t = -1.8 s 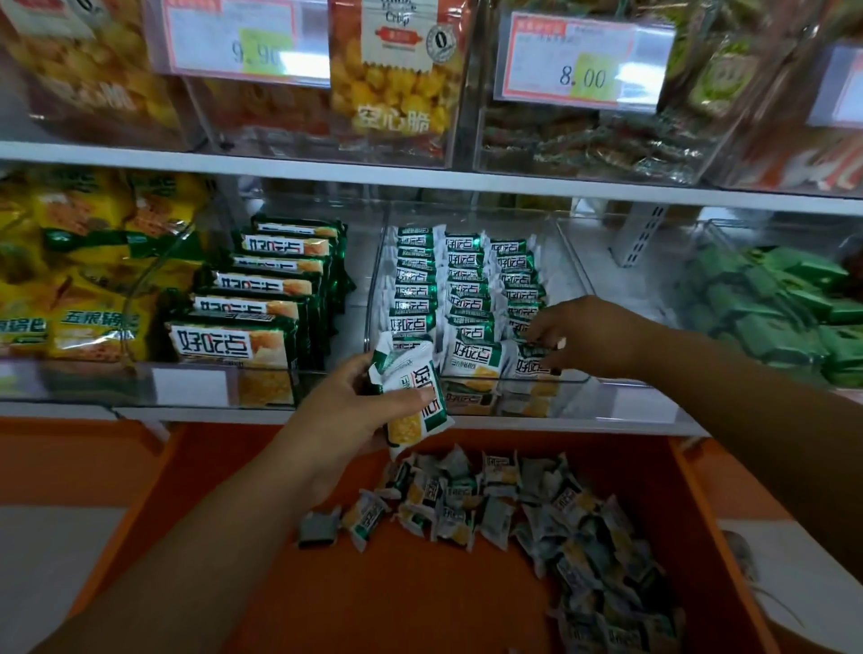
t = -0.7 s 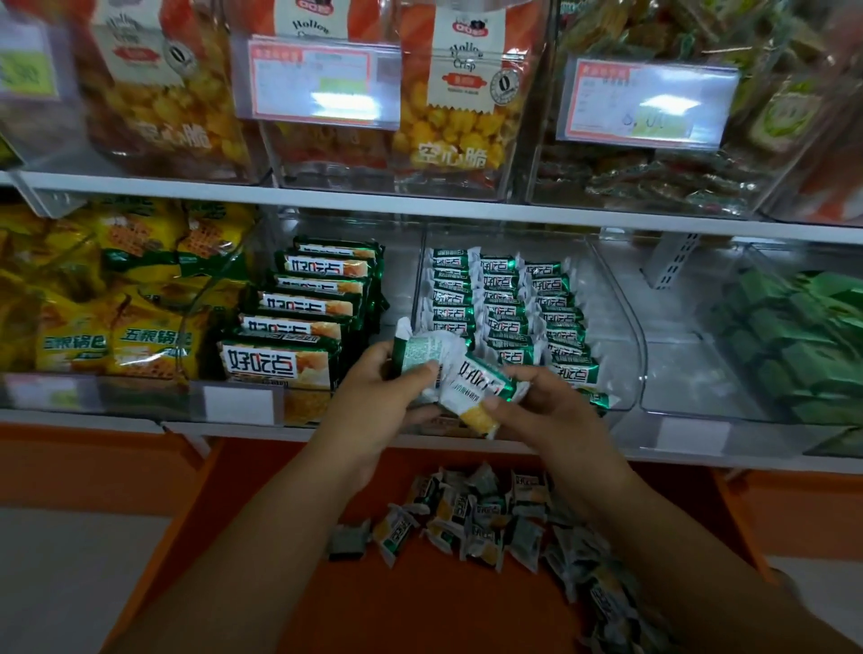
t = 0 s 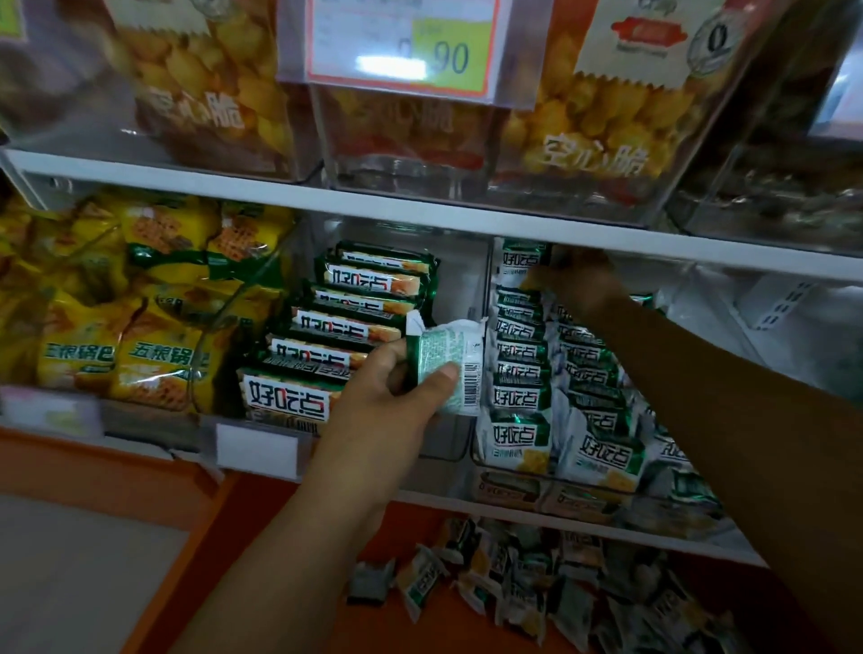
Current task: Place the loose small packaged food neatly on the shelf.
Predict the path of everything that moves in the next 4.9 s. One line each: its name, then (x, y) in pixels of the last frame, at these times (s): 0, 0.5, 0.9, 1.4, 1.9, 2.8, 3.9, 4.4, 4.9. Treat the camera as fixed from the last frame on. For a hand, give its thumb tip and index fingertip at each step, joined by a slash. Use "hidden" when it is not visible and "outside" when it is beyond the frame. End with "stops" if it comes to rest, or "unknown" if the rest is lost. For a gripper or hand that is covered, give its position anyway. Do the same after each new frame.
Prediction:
small green-white biscuit packet: (657, 326) (717, 303) (804, 363) (692, 353) (736, 355) stops
small green-white biscuit packet: (446, 365) (538, 406) (759, 393) (731, 389) outside outside (701, 363) (781, 400) (781, 400)
left hand: (451, 358)/(447, 341) (562, 399)/(527, 352) (778, 386)/(768, 372) (746, 388)/(733, 369) outside/(848, 378) outside (814, 444)/(779, 372) (830, 596)/(800, 546) outside/(605, 614)
right hand: (536, 275)/(549, 276) (708, 305)/(718, 304) (798, 399)/(807, 353) (694, 352)/(691, 329) outside outside (694, 380)/(695, 347) outside (672, 641)/(678, 582)

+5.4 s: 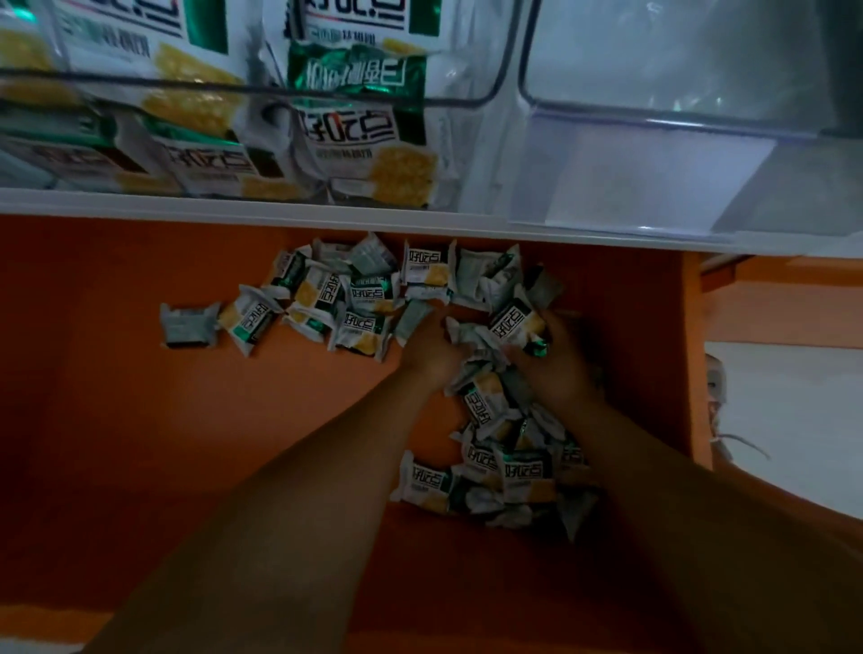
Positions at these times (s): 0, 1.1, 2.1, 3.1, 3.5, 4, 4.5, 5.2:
small green-white biscuit packet: hidden (733, 385) (634, 42) (636, 74) (620, 46) outside outside outside
small green-white biscuit packet: hidden (411, 260) (398, 82) outside outside outside outside (490, 39)
small green-white biscuit packet: hidden (292, 194) (250, 63) outside outside outside outside outside
left hand: (474, 343)/(456, 324) (428, 287)/(283, 127) (410, 83)/outside unknown
right hand: (505, 345)/(532, 308) (554, 434)/(712, 90) unknown

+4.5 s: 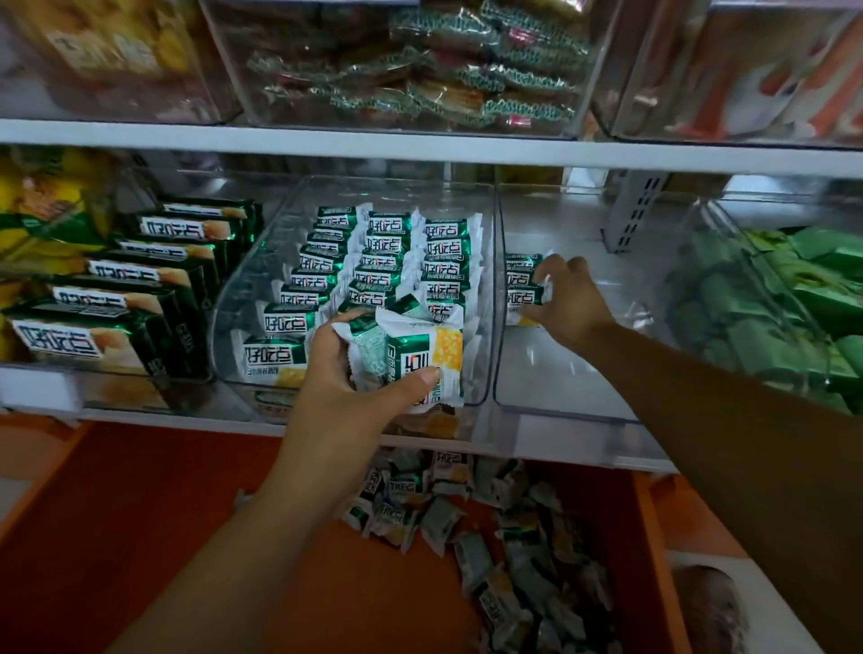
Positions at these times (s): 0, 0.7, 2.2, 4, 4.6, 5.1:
small green-white biscuit packet: (423, 357) (475, 405) (525, 319) stops
small green-white biscuit packet: (367, 348) (412, 373) (480, 400) (523, 339) stops
left hand: (453, 375)/(394, 313) (459, 420)/(425, 352) (472, 415)/(453, 354) unknown
right hand: (521, 309)/(537, 278) (490, 397)/(491, 369) (484, 461)/(461, 377) (526, 582)/(506, 538) (488, 610)/(500, 562) (498, 614)/(508, 566)

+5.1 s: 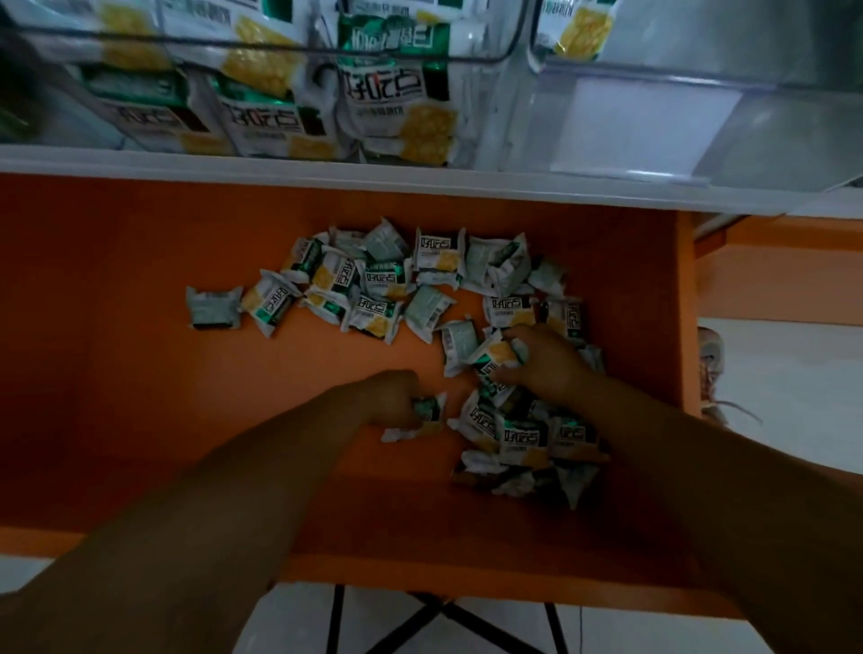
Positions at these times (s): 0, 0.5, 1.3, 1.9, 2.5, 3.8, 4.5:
small green-white biscuit packet: (496, 356) (515, 291) outside outside (581, 8) hidden outside
small green-white biscuit packet: hidden hidden (451, 107) (438, 68) (422, 64) (499, 106) (548, 103)
small green-white biscuit packet: (417, 417) (434, 284) outside outside outside outside outside
left hand: (421, 424)/(412, 408) (458, 316)/(457, 270) (455, 60)/outside outside outside outside outside
right hand: (489, 374)/(500, 334) (493, 296)/(509, 270) outside (615, 9)/outside (578, 51)/outside (550, 3)/(541, 53) (583, 84)/(607, 28)

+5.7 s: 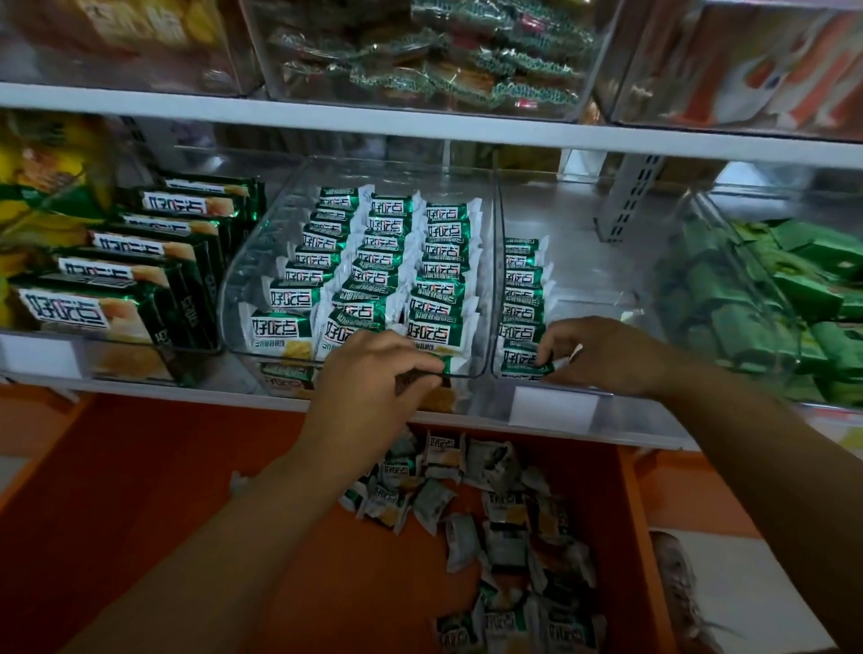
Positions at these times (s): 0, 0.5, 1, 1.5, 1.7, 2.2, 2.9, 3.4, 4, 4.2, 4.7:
small green-white biscuit packet: hidden hidden hidden hidden hidden hidden (556, 471) (531, 377) (512, 384) (523, 389) (633, 283)
small green-white biscuit packet: hidden hidden hidden (480, 621) (474, 630) (490, 583) (480, 495) (455, 396) (437, 379) (441, 375) (460, 307)
small green-white biscuit packet: hidden hidden hidden hidden hidden (444, 614) (402, 562) (413, 462) (402, 446) (405, 444) (420, 373)
left hand: (437, 378)/(441, 363) (426, 418)/(425, 392) (439, 624)/(446, 573) (456, 642)/(446, 628) (445, 633)/(449, 614) (473, 582)/(475, 563) (478, 484)/(451, 467) (465, 384)/(451, 365) (449, 374)/(443, 359) (453, 372)/(441, 355) (476, 308)/(459, 276)
right hand: (539, 377)/(537, 363) (553, 316)/(550, 293) (513, 635)/(510, 564) (485, 640)/(484, 580) outside/(479, 586) (481, 609)/(488, 569) (517, 487)/(511, 407) (507, 411)/(524, 351) (507, 395)/(521, 329) (505, 402)/(525, 318) (622, 293)/(645, 267)

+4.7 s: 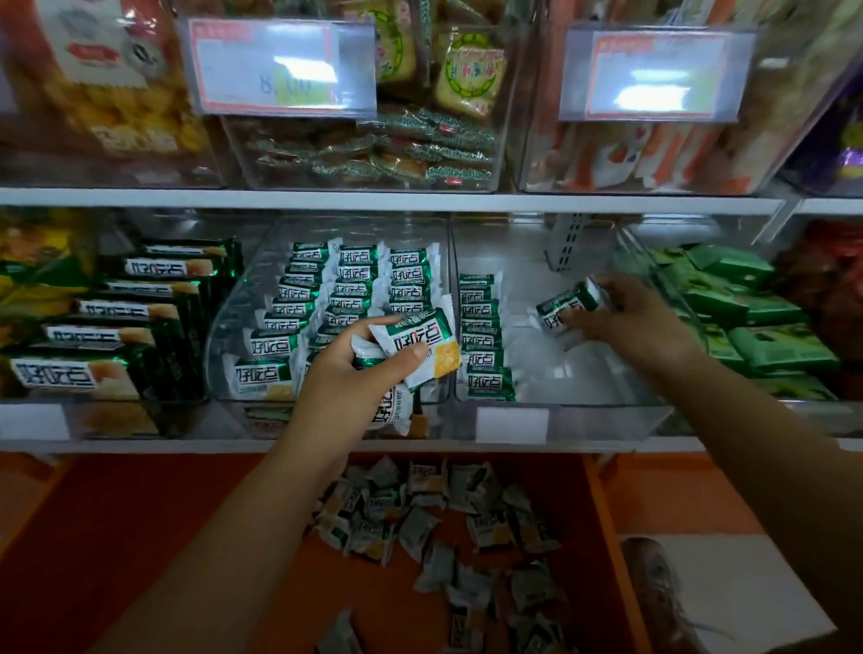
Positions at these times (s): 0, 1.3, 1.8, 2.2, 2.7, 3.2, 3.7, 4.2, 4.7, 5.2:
small green-white biscuit packet: (568, 309) (524, 283) (524, 283) (524, 283) (524, 283) (524, 283) (524, 283) (524, 283) hidden hidden
small green-white biscuit packet: (418, 342) (463, 353) (527, 308) (522, 308) (521, 302) (521, 302) (521, 302) (521, 302) hidden hidden
small green-white biscuit packet: (388, 402) (414, 398) (403, 347) (404, 341) (445, 369) (544, 304) (528, 319) (531, 319) (531, 319) hidden
small green-white biscuit packet: (338, 635) (338, 635) (338, 635) (338, 635) (338, 635) (338, 635) (338, 635) (338, 635) outside (363, 640)
left hand: (429, 343)/(416, 317) (453, 351)/(443, 320) (412, 346)/(388, 304) (406, 338)/(397, 305) (445, 351)/(440, 330) (463, 361)/(442, 315) (467, 365)/(455, 318) (431, 496)/(439, 461) (379, 630)/(387, 575) (355, 638)/(351, 625)
right hand: (560, 319)/(577, 295) (474, 333)/(464, 317) (540, 307)/(539, 297) (530, 296)/(532, 281) (465, 364)/(459, 344) (539, 308)/(561, 291) (537, 328)/(538, 306) (537, 361)/(532, 349) (463, 605)/(469, 542) (457, 632)/(478, 568)

